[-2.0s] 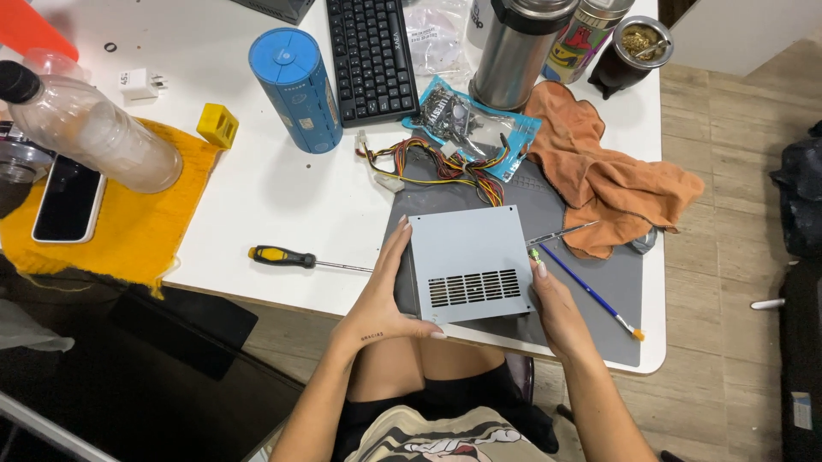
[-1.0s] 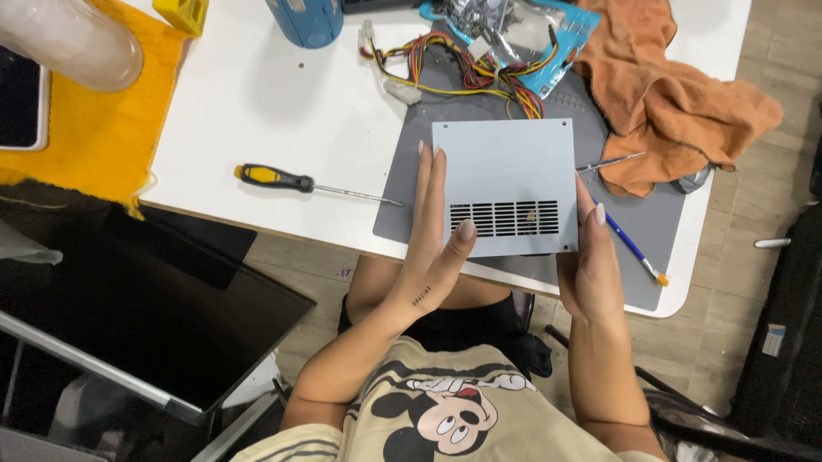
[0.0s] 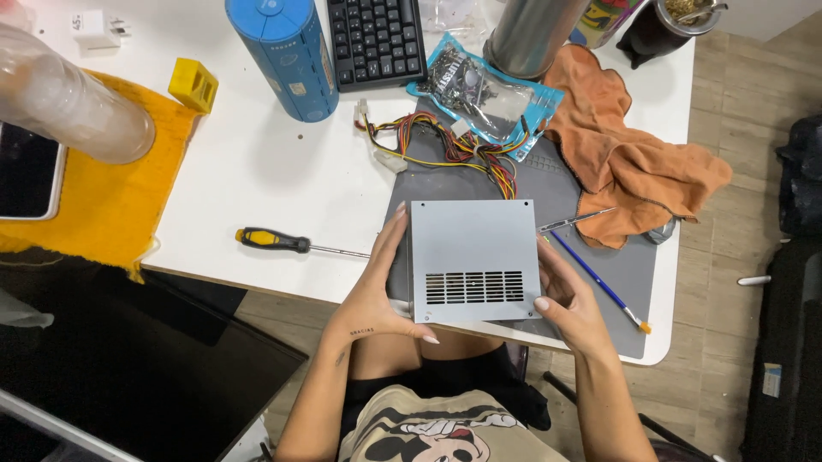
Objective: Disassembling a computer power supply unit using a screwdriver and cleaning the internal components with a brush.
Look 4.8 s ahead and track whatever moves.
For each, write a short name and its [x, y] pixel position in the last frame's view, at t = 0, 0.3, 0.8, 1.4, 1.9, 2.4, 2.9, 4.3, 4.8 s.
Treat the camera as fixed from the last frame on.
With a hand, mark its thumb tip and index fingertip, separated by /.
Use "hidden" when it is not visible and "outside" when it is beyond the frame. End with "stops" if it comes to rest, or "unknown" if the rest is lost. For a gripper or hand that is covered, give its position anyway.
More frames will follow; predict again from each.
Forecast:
grey vented power supply cover: [474, 261] [474, 257] [487, 262] [643, 317] [772, 362] [667, 322] [550, 298] [528, 251] [492, 255]
left hand: [437, 345]/[403, 211] [437, 345]/[417, 201] [444, 361]/[424, 208] outside/[557, 440] outside [551, 396]/[535, 261] [485, 406]/[494, 220] [465, 349]/[455, 190] [434, 335]/[440, 211]
right hand: [525, 302]/[532, 238] [532, 269]/[526, 220] [560, 285]/[553, 215] [745, 365]/[622, 273] outside/[793, 431] [747, 260]/[724, 267] [560, 198]/[542, 204] [591, 349]/[617, 186] [545, 333]/[563, 202]

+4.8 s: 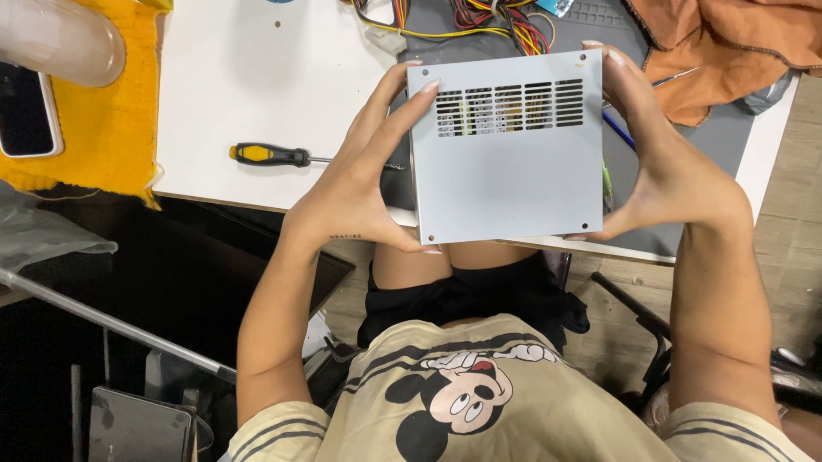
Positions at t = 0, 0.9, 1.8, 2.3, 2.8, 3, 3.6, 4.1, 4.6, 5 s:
grey vented power supply cover: [506, 148] [488, 156] [475, 154] [477, 152] [474, 144] [473, 145] [463, 150] [432, 160] [400, 164] [380, 169]
left hand: [440, 247]/[431, 93] [434, 257]/[410, 108] [417, 170]/[385, 92] [414, 155]/[386, 88] [413, 149]/[384, 83] [416, 152]/[380, 80] [391, 126]/[387, 83] [396, 197]/[358, 126] [392, 235]/[355, 181] [399, 236]/[369, 189]
right hand: [575, 239]/[607, 58] [566, 245]/[570, 76] [525, 167]/[560, 71] [518, 168]/[568, 73] [522, 158]/[570, 65] [520, 160]/[567, 66] [508, 158]/[551, 70] [492, 128]/[494, 79] [407, 103]/[425, 81] [354, 117]/[373, 106]

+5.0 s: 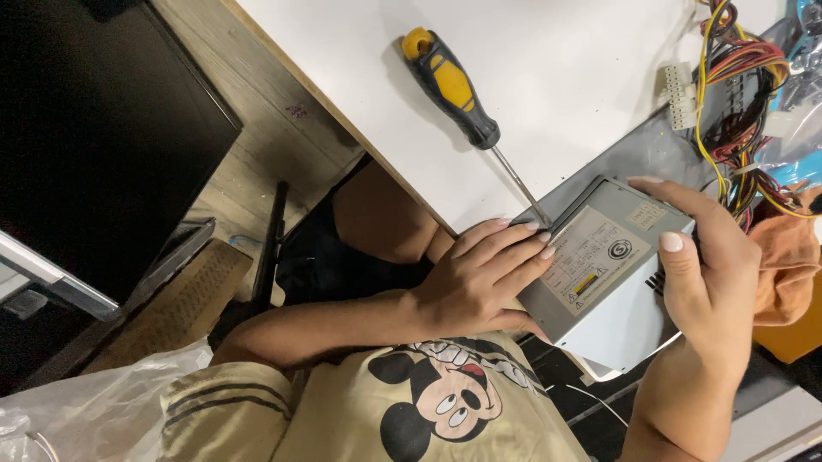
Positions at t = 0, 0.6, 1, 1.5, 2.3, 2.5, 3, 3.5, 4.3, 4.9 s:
grey vented power supply cover: [610, 276] [591, 262] [582, 265] [581, 267] [578, 268] [579, 272] [601, 289] [660, 322] [678, 341] [729, 396]
left hand: [555, 338]/[548, 253] [533, 303]/[512, 264] [528, 327]/[529, 235] [506, 307]/[535, 230] [511, 315]/[529, 239] [527, 340]/[504, 278] [552, 382]/[536, 328] [541, 373]/[720, 298] [568, 384]/[795, 331] [560, 393]/[773, 313]
right hand: [671, 228]/[648, 189] [663, 242]/[645, 196] [624, 262]/[629, 194] [607, 287]/[645, 207] [588, 287]/[649, 229] [610, 316]/[664, 242] [680, 317]/[717, 254] [658, 372]/[762, 297] [576, 364]/[726, 299] [638, 454]/[788, 373]

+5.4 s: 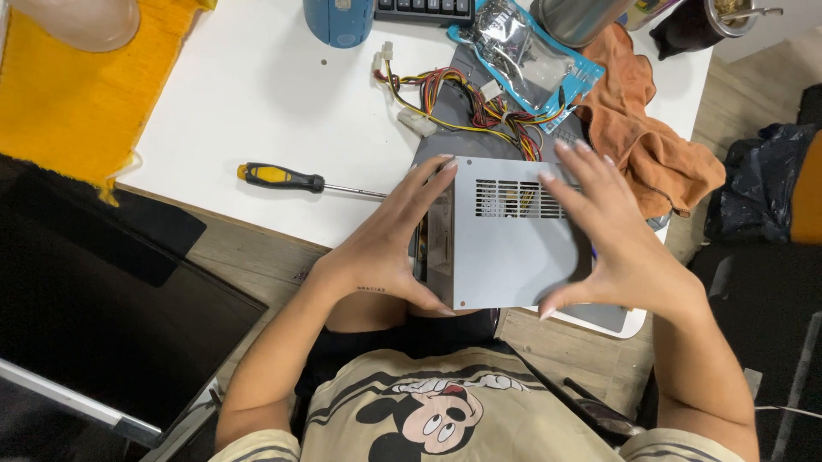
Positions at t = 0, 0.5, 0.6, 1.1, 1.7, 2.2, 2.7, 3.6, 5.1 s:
grey vented power supply cover: [516, 234] [512, 232] [515, 233] [519, 224] [535, 223] [520, 224] [515, 227] [495, 231] [394, 223]
left hand: [449, 313]/[453, 165] [438, 314]/[442, 163] [439, 314]/[442, 164] [441, 295]/[442, 157] [449, 294]/[452, 151] [446, 293]/[442, 159] [444, 294]/[459, 167] [435, 299]/[417, 188] [383, 242]/[370, 228]
right hand: [543, 311]/[546, 170] [570, 323]/[591, 173] [561, 322]/[594, 170] [565, 308]/[595, 178] [569, 310]/[607, 185] [555, 305]/[585, 184] [552, 306]/[570, 187] [571, 287]/[586, 188] [412, 189]/[419, 173]

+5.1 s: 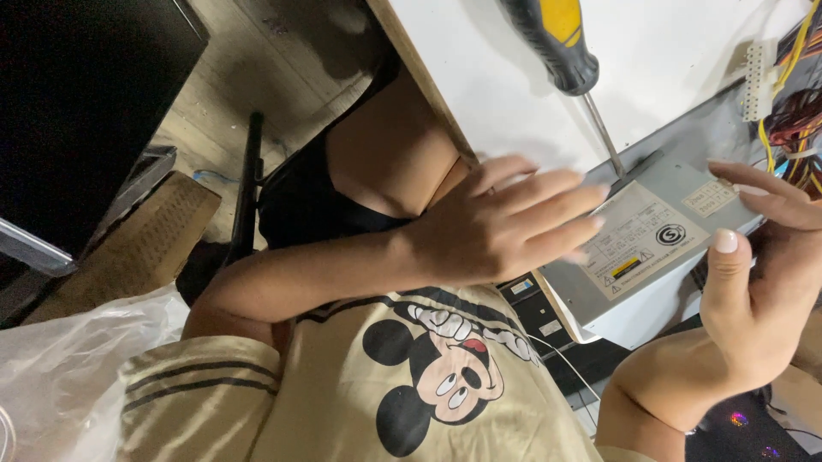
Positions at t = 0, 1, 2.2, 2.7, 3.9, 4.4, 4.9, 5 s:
grey vented power supply cover: [649, 244] [694, 270] [695, 262] [624, 237] [737, 295] [745, 299] [719, 299] [716, 303]
power supply base with circuit board: [546, 302] [639, 254] [650, 212] [599, 195] [685, 263] [706, 271] [692, 287] [692, 291]
left hand: [586, 233]/[597, 209] [742, 294]/[757, 190] [716, 258]/[696, 195] [686, 270]/[656, 204] [724, 306]/[750, 218] [816, 229]/[802, 208] [794, 235]/[791, 220] [791, 238]/[789, 224]
right hand: [731, 234]/[751, 207] [609, 344]/[640, 297] [703, 318]/[702, 267] [661, 327]/[668, 292] [736, 320]/[760, 273] [765, 277]/[764, 253] [746, 279]/[749, 259] [746, 286]/[749, 266]

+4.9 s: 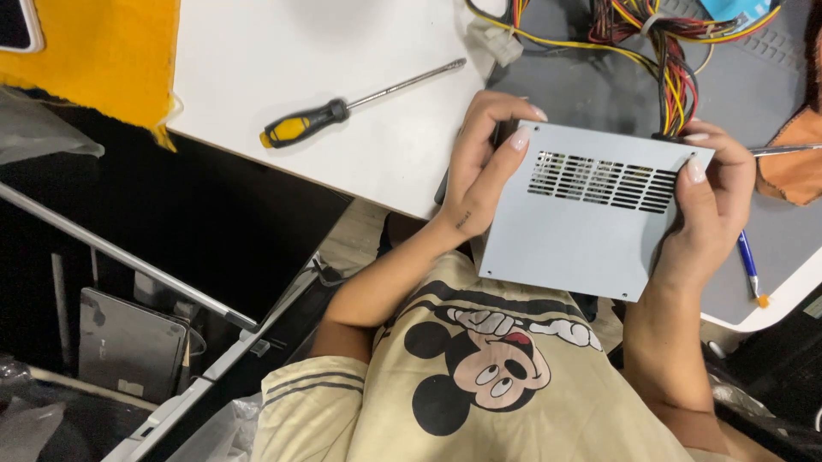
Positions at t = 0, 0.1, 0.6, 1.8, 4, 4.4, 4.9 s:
grey vented power supply cover: [591, 210] [596, 215] [614, 228] [612, 222] [241, 44] [611, 229] [578, 212]
power supply base with circuit board: [584, 210] [589, 215] [610, 230] [615, 206] [241, 43] [595, 223] [566, 203]
bundle of red, yellow and black cables: [629, 32] [629, 32] [629, 32] [636, 34] [586, 23] [598, 33] [615, 22]
left hand: [519, 135]/[537, 120] [527, 137]/[544, 122] [566, 185]/[565, 113] [563, 14]/outside [529, 51]/[529, 58] [511, 29]/[510, 63] outside
right hand: [688, 170]/[696, 145] [696, 177]/[705, 152] [682, 201]/[734, 151] [675, 198]/[726, 149] [225, 23]/outside [714, 210]/[741, 165] [685, 198]/[709, 151]

